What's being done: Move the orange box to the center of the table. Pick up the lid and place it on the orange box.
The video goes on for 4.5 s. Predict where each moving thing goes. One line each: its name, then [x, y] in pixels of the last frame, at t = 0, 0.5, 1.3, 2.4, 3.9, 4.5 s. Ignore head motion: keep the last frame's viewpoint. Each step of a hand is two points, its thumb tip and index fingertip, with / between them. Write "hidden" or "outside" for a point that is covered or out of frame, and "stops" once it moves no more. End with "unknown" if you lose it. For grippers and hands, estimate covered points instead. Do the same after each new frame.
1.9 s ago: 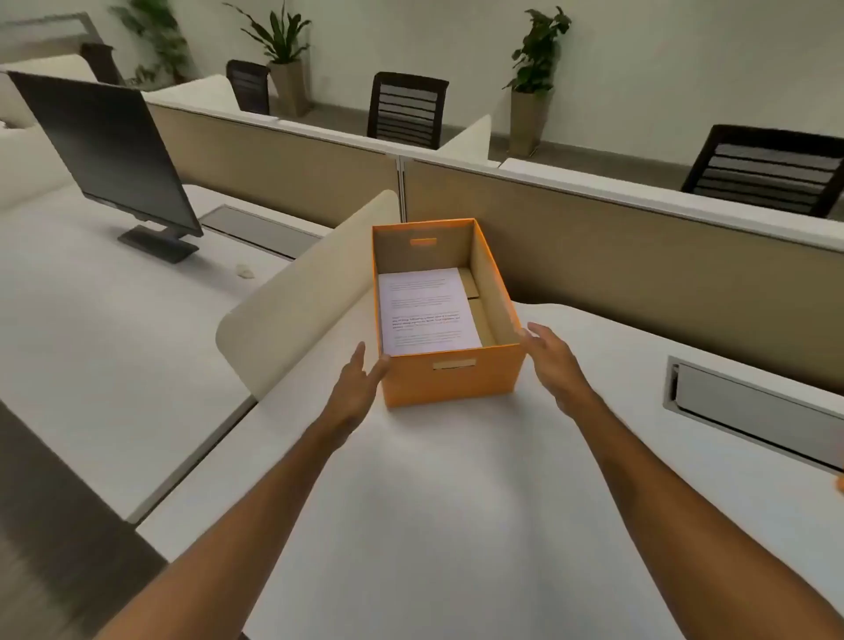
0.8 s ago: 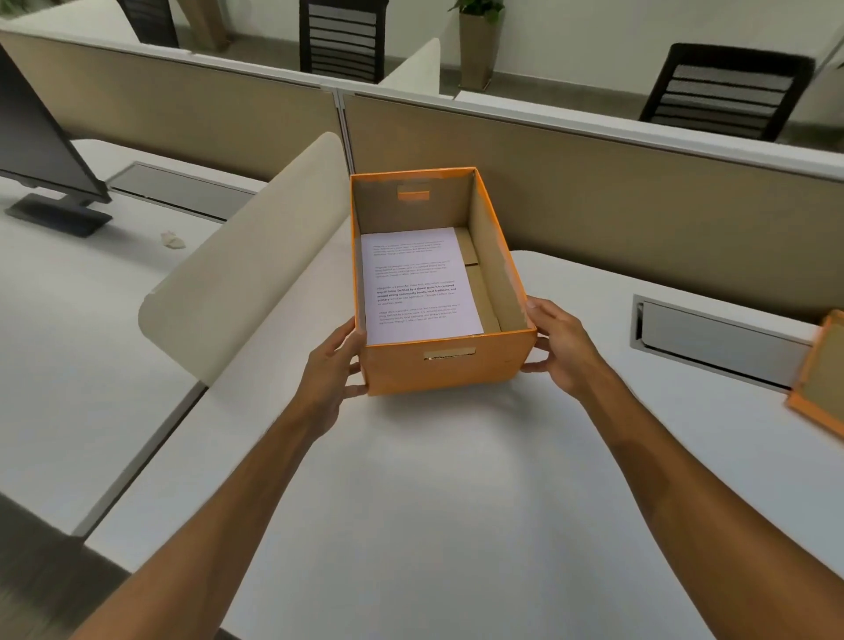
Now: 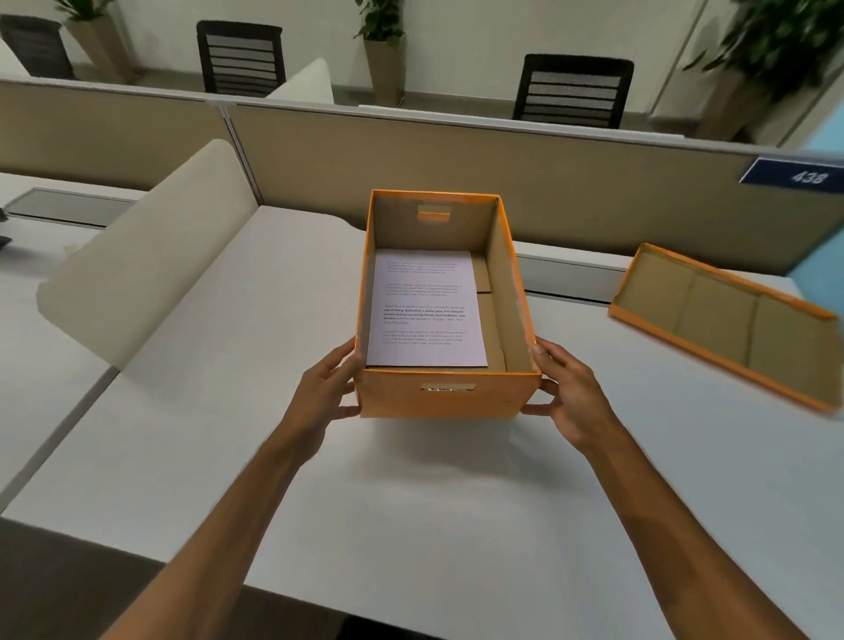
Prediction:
orange cardboard box: [443, 310] [482, 360] [511, 425] [404, 384] stops
left hand: [364, 346]/[366, 332] [390, 428]/[399, 408] [413, 540]/[413, 500] [482, 516]/[456, 452] [703, 339]/[667, 300] [661, 311]/[631, 295]
right hand: [536, 346]/[526, 338] [593, 445]/[581, 426] [641, 585]/[629, 550] [678, 581]/[676, 543] outside [834, 402]/[829, 394]

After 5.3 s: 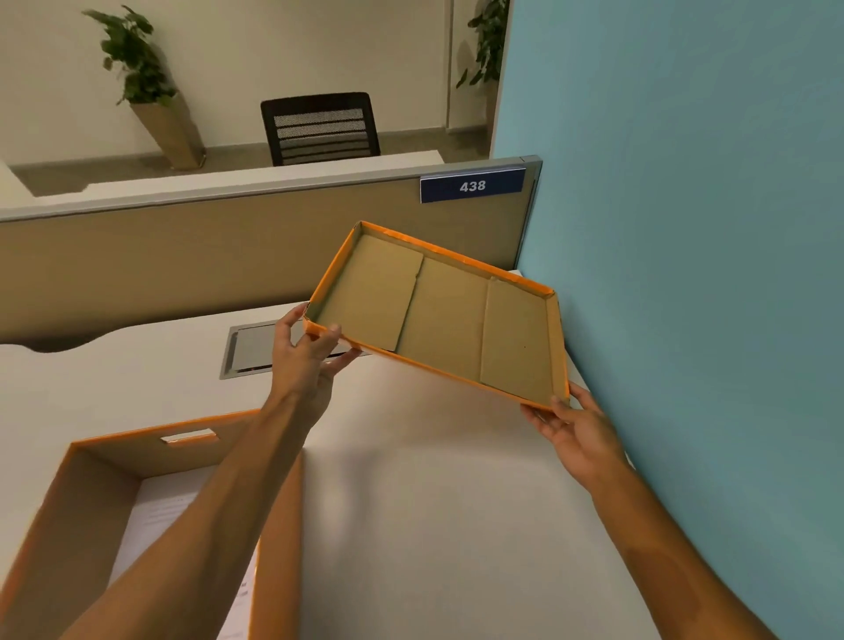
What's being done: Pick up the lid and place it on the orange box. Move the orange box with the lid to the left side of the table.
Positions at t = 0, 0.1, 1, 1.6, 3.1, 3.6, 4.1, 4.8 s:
orange box lid: [442, 317] [435, 321] [278, 393] [202, 369] [96, 574] [122, 639] [124, 634] [152, 614]
left hand: [341, 333]/[312, 307] [331, 340]/[300, 312] [13, 400]/outside outside outside outside outside outside
right hand: [550, 400]/[552, 382] [546, 409]/[548, 387] [324, 515]/[346, 484] [213, 597]/[270, 526] outside/[220, 579] outside/[242, 638] outside/[243, 634] outside/[270, 595]

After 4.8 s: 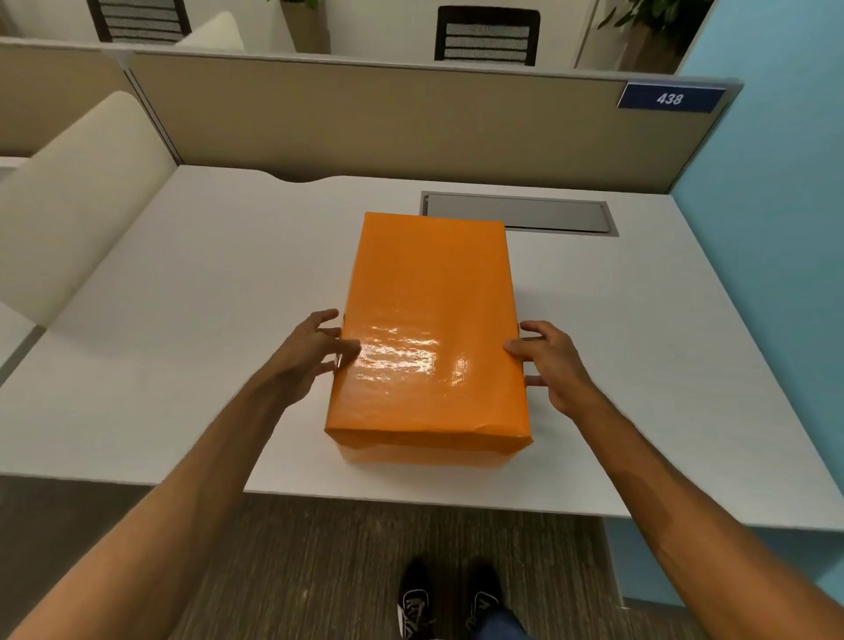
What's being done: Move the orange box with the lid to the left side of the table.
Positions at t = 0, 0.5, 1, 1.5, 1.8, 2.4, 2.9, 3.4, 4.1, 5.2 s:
orange cardboard box: [427, 453] [427, 453] [427, 453] [427, 453] [427, 453] [425, 449] [390, 429] [267, 399] [121, 314] [125, 242]
orange box lid: [431, 323] [431, 327] [431, 328] [430, 324] [429, 321] [419, 319] [364, 300] [251, 274] [145, 207] [148, 165]
left hand: [360, 337]/[340, 314] [365, 239]/[358, 246] [364, 243]/[362, 255] [355, 284]/[355, 282] [345, 331]/[342, 322] [347, 347]/[330, 323] [291, 338]/[268, 317] [168, 310]/[161, 299] [60, 225]/[68, 217] [81, 175]/[91, 177]
right hand: [506, 336]/[519, 323] [478, 266]/[502, 239] [477, 268]/[501, 242] [498, 293]/[518, 277] [510, 342]/[518, 325] [493, 344]/[497, 325] [444, 309]/[447, 293] [328, 283]/[345, 271] [207, 226]/[242, 220] [188, 174]/[219, 177]

